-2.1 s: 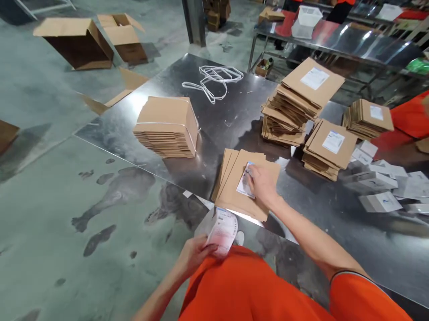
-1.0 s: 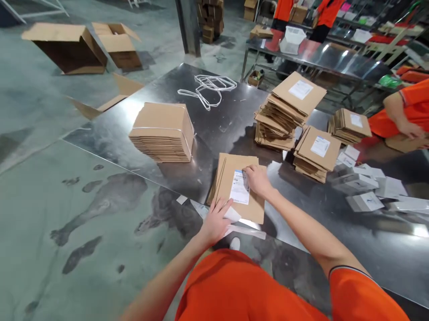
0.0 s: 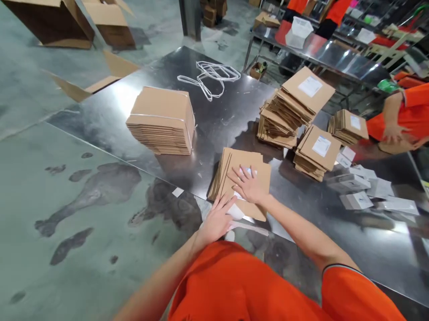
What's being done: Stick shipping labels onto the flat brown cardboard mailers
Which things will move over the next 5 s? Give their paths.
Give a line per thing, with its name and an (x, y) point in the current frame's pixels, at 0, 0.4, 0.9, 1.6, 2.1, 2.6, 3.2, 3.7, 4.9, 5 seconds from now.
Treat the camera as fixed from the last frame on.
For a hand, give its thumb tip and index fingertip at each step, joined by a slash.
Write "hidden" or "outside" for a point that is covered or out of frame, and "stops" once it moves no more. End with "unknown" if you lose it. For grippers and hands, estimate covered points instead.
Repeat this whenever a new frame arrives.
strip of shipping labels: (232, 212) (244, 214) (239, 223) (253, 226) (238, 208) (217, 222) (240, 214) (236, 208) (240, 229) (241, 227)
flat brown cardboard mailer: (247, 185) (244, 190) (332, 149) (321, 149) (321, 149) (321, 149) (321, 149) hidden hidden hidden
flat brown cardboard mailer: hidden hidden (247, 184) (247, 184) (247, 184) (247, 184) (245, 184) (335, 150) (322, 150) (322, 150)
left hand: (230, 224)/(229, 226) (233, 218)/(234, 220) (242, 229)/(236, 232) (252, 216)/(243, 225) (239, 223)/(236, 221) (231, 230)/(232, 236) (232, 217)/(233, 221) (234, 211)/(236, 208) (240, 217)/(234, 219) (240, 214)/(233, 220)
right hand: (234, 186)/(229, 174) (262, 204)/(263, 205) (338, 154)/(349, 146) (253, 222)/(251, 223) (247, 177)/(248, 166) (240, 179)/(241, 165) (260, 190)/(261, 186) (338, 164)/(339, 163) (243, 219)/(245, 226) (243, 219)/(244, 225)

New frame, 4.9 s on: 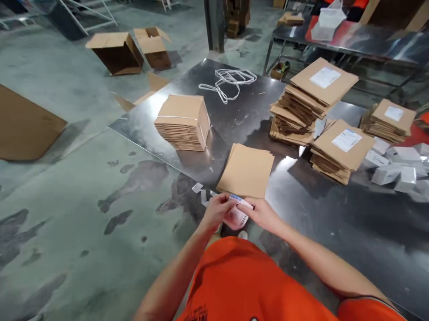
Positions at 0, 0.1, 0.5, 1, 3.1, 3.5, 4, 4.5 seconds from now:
strip of shipping labels: (237, 213) (238, 212) (239, 190) hidden (243, 194) (239, 192) (228, 208) (247, 203)
right hand: (240, 204)/(242, 212) (240, 204)/(242, 211) (252, 165)/(256, 157) (251, 163)/(253, 150) (255, 170)/(257, 170) (249, 168)/(252, 158) (235, 179)/(232, 167) (266, 193)/(268, 192)

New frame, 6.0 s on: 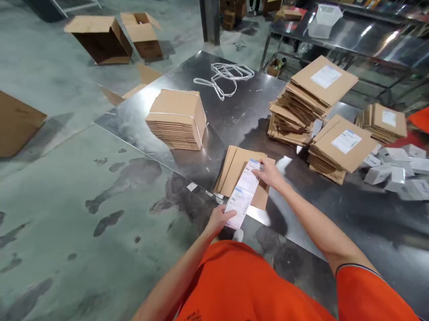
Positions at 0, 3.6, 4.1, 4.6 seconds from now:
strip of shipping labels: (242, 195) hidden (235, 197) (245, 210)
flat brown cardboard mailer: hidden (249, 177) (253, 182) (362, 140)
right hand: (254, 170)/(257, 166) (237, 185)/(232, 173) (273, 188)/(275, 183) (331, 153)/(345, 143)

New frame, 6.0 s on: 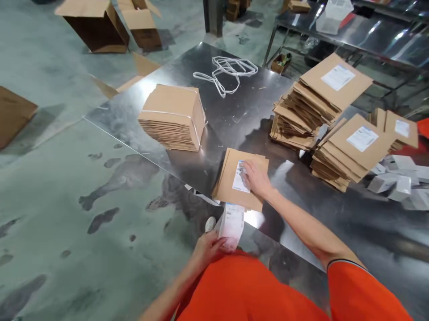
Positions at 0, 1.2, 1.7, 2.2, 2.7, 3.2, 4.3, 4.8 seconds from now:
strip of shipping labels: (230, 227) (231, 193) (244, 219) (242, 221) (235, 197) (232, 186) (226, 189) (248, 206)
flat brown cardboard mailer: (243, 179) hidden (362, 145) (362, 145) (362, 145) (362, 145) (362, 145) hidden
flat brown cardboard mailer: hidden hidden (245, 172) (245, 172) (245, 172) (245, 172) (296, 179) (372, 145)
left hand: (228, 233)/(228, 232) (231, 200)/(229, 200) (246, 229)/(241, 225) (247, 217)/(245, 208) (228, 202)/(222, 206) (221, 202)/(217, 207) (225, 193)/(219, 200) (243, 211)/(239, 214)

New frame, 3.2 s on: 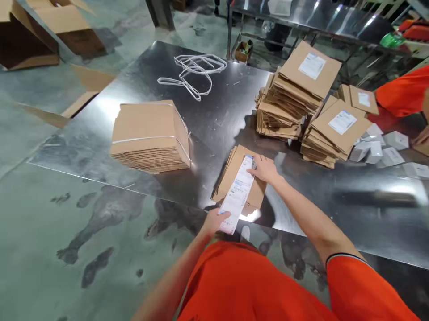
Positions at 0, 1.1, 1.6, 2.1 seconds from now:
strip of shipping labels: (237, 195) (234, 203) (263, 216) (257, 220)
flat brown cardboard mailer: (244, 178) (296, 173) (354, 127) (354, 127)
left hand: (231, 216)/(228, 222) (236, 208)/(230, 216) (259, 222)/(253, 223) (257, 209)/(252, 214)
right hand: (249, 171)/(253, 159) (319, 186)/(317, 185) (292, 187)/(285, 171) (260, 213)/(259, 217)

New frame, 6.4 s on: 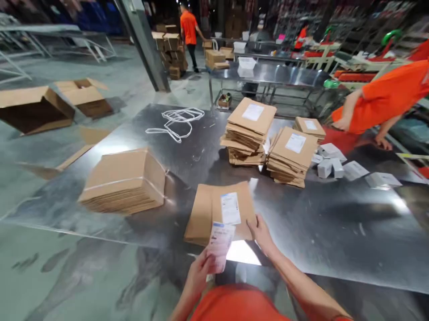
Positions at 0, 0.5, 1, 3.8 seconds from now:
strip of shipping labels: hidden (226, 242) (219, 254) (220, 252)
flat brown cardboard mailer: (233, 210) (298, 151) (298, 151) hidden
right hand: (251, 219)/(251, 218) (272, 182)/(279, 168) (219, 248)/(221, 251) (220, 244)/(219, 244)

